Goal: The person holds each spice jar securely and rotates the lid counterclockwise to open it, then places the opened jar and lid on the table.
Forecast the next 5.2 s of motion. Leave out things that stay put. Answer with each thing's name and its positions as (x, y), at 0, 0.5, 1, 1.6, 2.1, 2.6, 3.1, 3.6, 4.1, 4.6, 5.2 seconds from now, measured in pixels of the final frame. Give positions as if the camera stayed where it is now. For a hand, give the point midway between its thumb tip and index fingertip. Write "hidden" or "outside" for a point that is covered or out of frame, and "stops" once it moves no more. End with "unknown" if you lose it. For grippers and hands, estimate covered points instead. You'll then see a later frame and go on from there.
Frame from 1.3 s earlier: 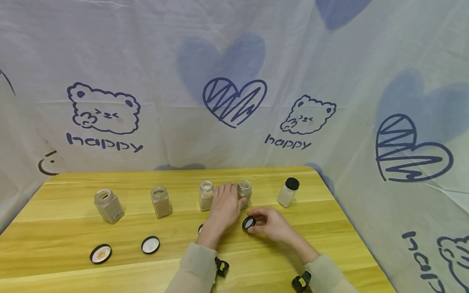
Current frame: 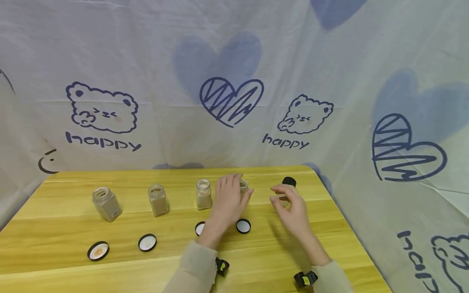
left hand: (245, 179) (268, 184) (278, 185) (280, 189) stops
right hand: (267, 191) (289, 173) (286, 177) stops

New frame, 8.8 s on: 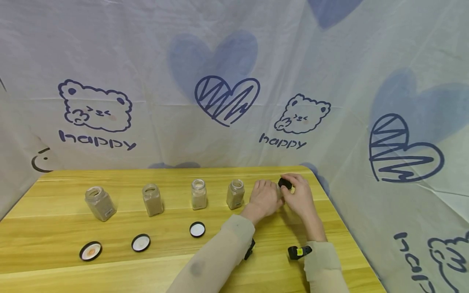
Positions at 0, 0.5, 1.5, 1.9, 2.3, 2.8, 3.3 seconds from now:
black jar lid with white lining: (285, 183) (286, 183) (287, 181) (292, 178) (297, 187) (296, 212) (291, 222)
right hand: (278, 179) (277, 178) (279, 176) (286, 174) (290, 184) (292, 206) (286, 216)

